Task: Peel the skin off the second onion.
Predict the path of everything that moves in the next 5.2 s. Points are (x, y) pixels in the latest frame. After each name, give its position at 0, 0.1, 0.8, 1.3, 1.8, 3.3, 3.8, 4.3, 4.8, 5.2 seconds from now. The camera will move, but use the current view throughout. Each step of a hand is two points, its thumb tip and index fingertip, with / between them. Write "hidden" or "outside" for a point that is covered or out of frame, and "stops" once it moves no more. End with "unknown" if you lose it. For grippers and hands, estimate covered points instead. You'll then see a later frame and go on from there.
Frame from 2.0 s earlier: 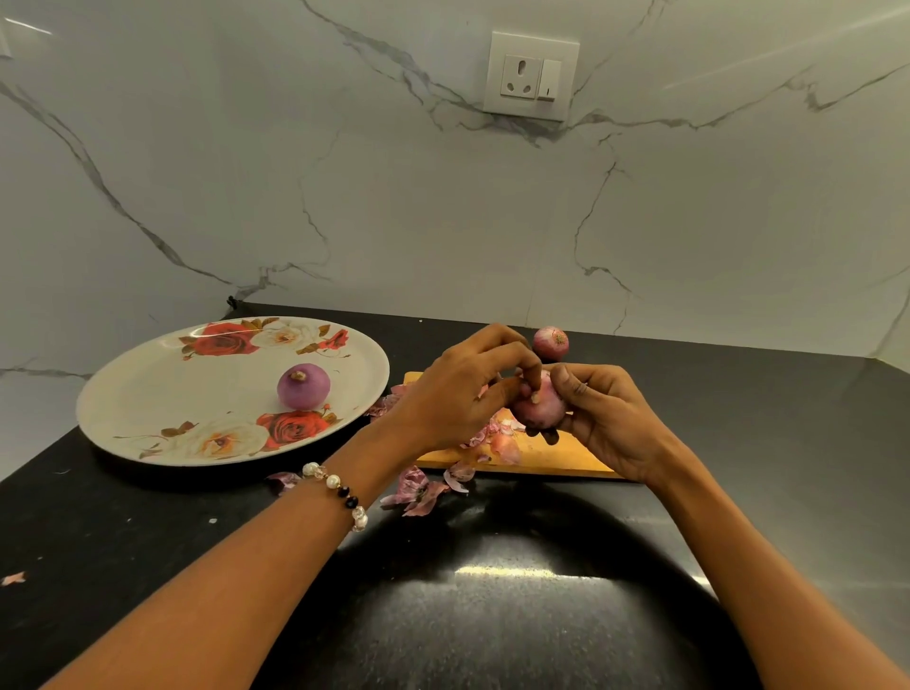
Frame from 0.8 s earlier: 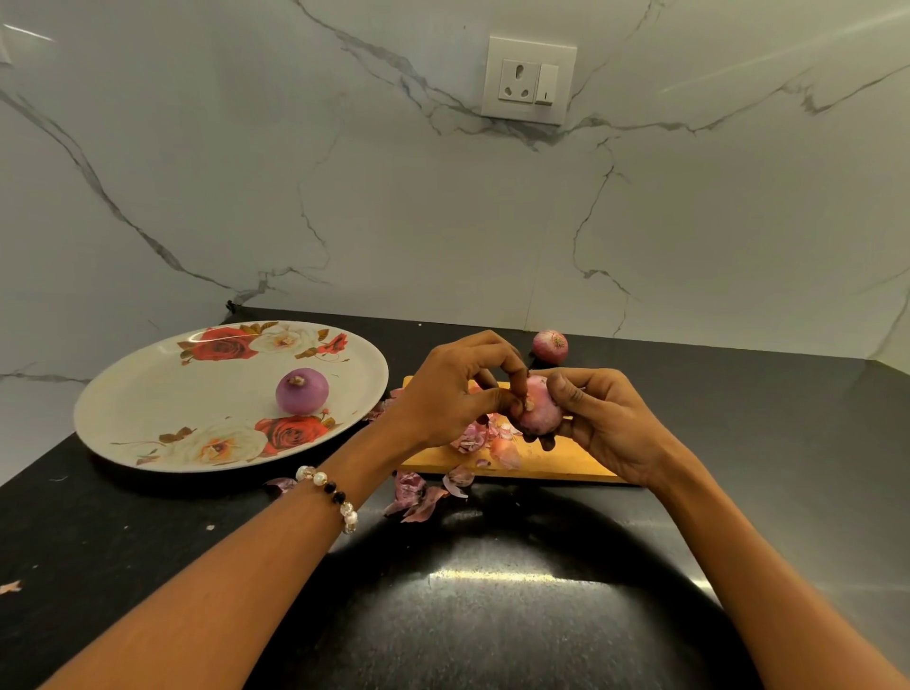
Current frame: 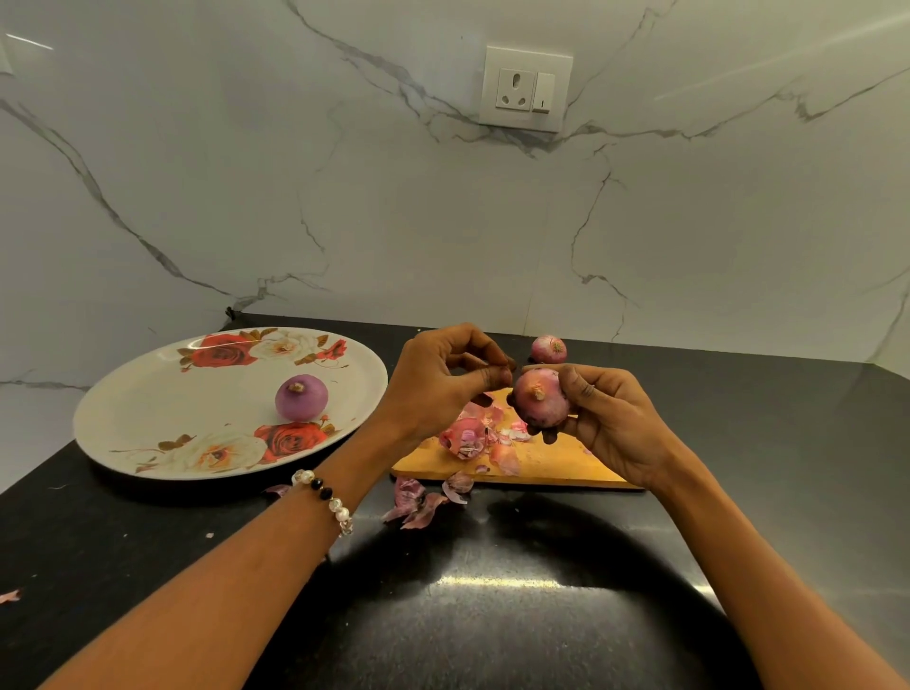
pinkish red onion: (540, 397) (541, 395) (538, 399) (536, 398) (549, 386) (530, 398) (524, 405) stops
left hand: (507, 373)/(505, 360) (503, 372)/(508, 356) (521, 391)/(518, 379) (516, 394)/(516, 387) (516, 377)/(520, 362) (506, 394)/(507, 378) (500, 402)/(505, 382) (503, 397)/(509, 381) (484, 395)/(502, 387) (494, 401)/(510, 388)
right hand: (566, 371)/(528, 373) (564, 369)/(528, 375) (562, 374)/(524, 378) (560, 368)/(524, 382) (575, 362)/(533, 372) (548, 377)/(518, 368) (537, 388)/(510, 374) (543, 388)/(514, 377) stops

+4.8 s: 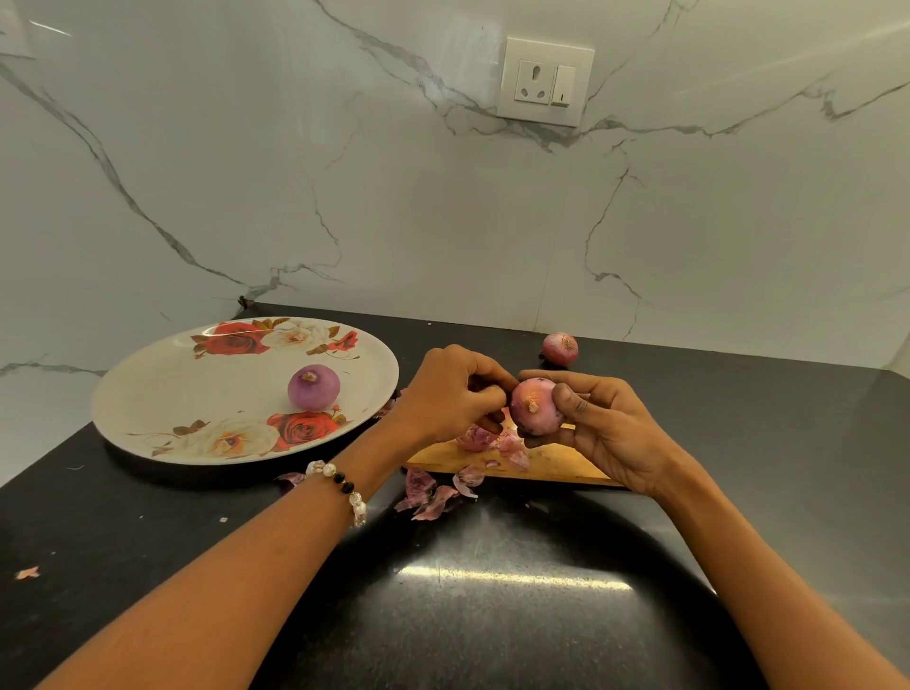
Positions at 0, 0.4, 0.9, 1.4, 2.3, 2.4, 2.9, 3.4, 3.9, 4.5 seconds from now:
left hand: (497, 390)/(515, 383) (507, 396)/(523, 383) (519, 388)/(515, 382) (498, 374)/(498, 382) (530, 386)/(527, 380) (528, 389)/(527, 386) (512, 373)/(520, 366) (520, 390)/(523, 383) (513, 386)/(510, 387) (521, 393)/(525, 376)
right hand: (557, 391)/(523, 379) (562, 388)/(528, 379) (563, 381)/(533, 369) (564, 372)/(533, 364) (561, 380)/(527, 382) (559, 382)/(526, 383) (560, 379)/(528, 379) (553, 380)/(526, 380) stops

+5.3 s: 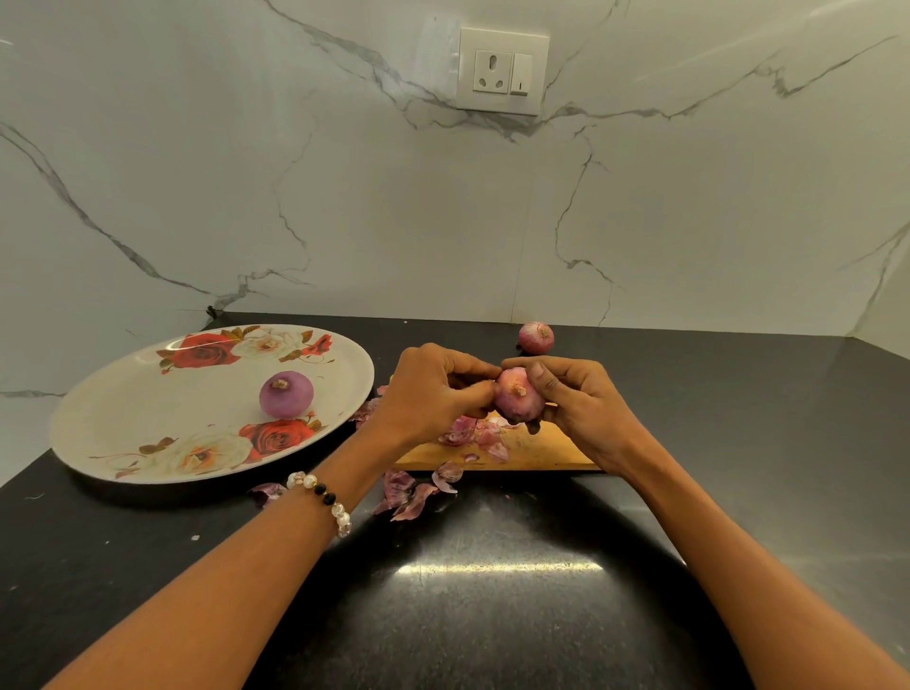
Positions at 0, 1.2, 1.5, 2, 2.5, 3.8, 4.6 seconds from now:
pinkish red onion: (519, 394) (509, 387) (526, 375) (519, 383) (518, 388) (516, 382) (508, 387)
left hand: (494, 385)/(501, 367) (485, 375)/(478, 378) (457, 363)/(463, 349) (506, 383)/(505, 363) (504, 387)/(502, 377) (503, 382)/(500, 371) (502, 383)/(495, 387)
right hand: (531, 366)/(503, 367) (523, 366)/(501, 358) (548, 347)/(513, 350) (539, 353)/(504, 361) (532, 360)/(501, 363) (530, 357)/(502, 361) (523, 364)/(499, 366)

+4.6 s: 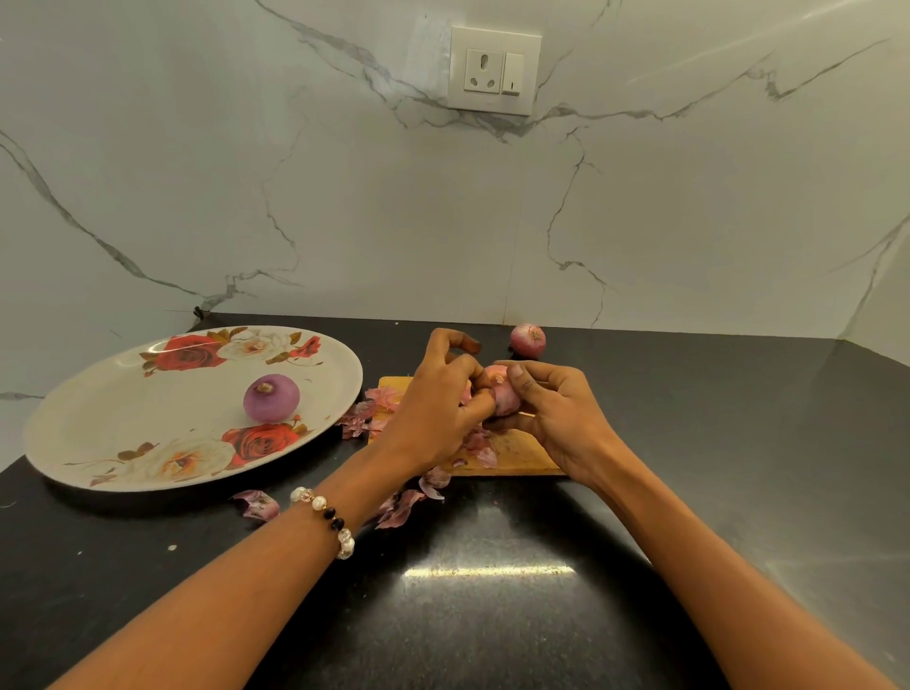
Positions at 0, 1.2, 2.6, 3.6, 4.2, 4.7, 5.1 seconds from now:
left hand: (491, 387)/(484, 391) (482, 383)/(480, 374) (484, 382)/(483, 363) (487, 373)/(480, 372) (485, 378)/(481, 378) stops

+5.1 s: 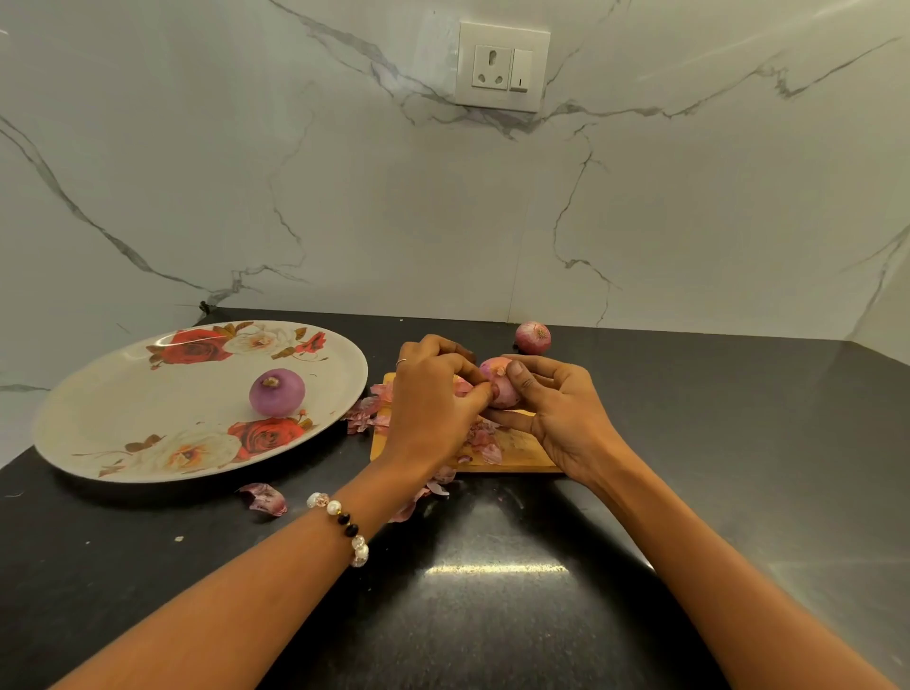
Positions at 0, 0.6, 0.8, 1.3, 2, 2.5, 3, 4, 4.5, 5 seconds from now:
pinkish red onion: (499, 383) (500, 384) (500, 384) (501, 397) (483, 398) (494, 389) (491, 393) (513, 357) (505, 369) (500, 374)
left hand: (489, 379)/(482, 376) (497, 379)/(488, 384) (504, 379)/(491, 387) (493, 372)/(487, 380) (462, 353)/(457, 356) (461, 343)/(469, 336) (487, 378)/(485, 360) (490, 358)/(483, 341) (499, 371)/(489, 355) (488, 372)/(483, 367)
right hand: (510, 366)/(495, 365) (514, 366)/(495, 365) (513, 367)/(493, 368) (504, 369)/(490, 369) (475, 416)/(471, 372) (487, 411)/(484, 362) (477, 419)/(479, 365) (529, 351)/(507, 347) (515, 362)/(500, 343) (507, 373)/(498, 346)

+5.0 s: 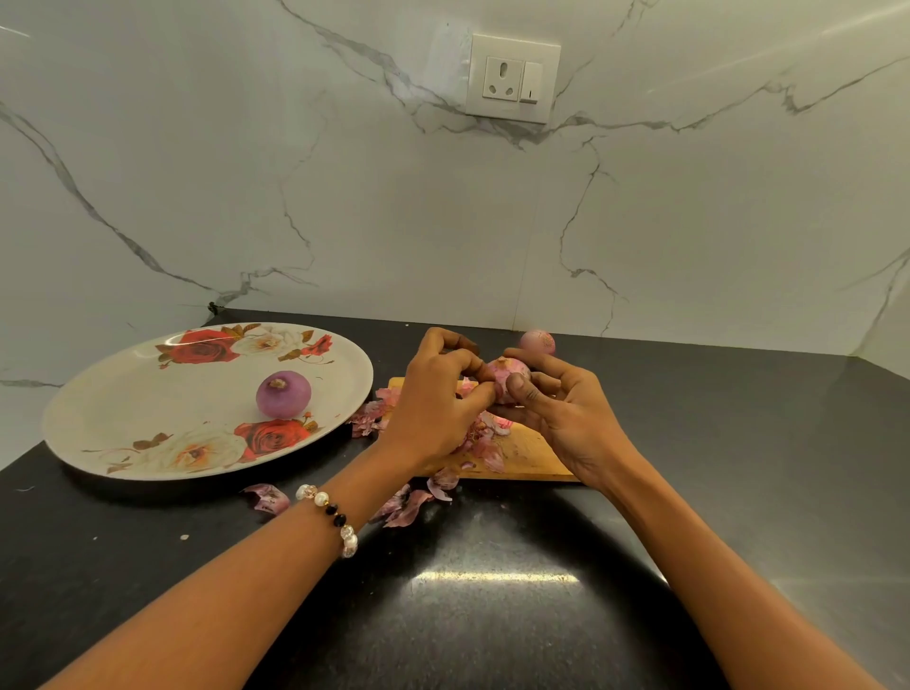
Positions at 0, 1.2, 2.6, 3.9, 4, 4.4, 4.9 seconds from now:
pinkish red onion: (505, 381) (520, 367) (525, 366) (515, 367) (521, 363) (516, 373) (522, 366)
left hand: (493, 379)/(488, 374) (513, 368)/(500, 331) (489, 386)/(481, 387) (482, 380)/(487, 390) (471, 374)/(477, 385) (510, 380)/(499, 333) (475, 381)/(489, 380)
right hand: (512, 381)/(504, 354) (542, 354)/(511, 357) (546, 354)/(517, 357) (532, 361)/(517, 346) (539, 357)/(522, 345) (529, 367)/(519, 344) (535, 361)/(524, 342)

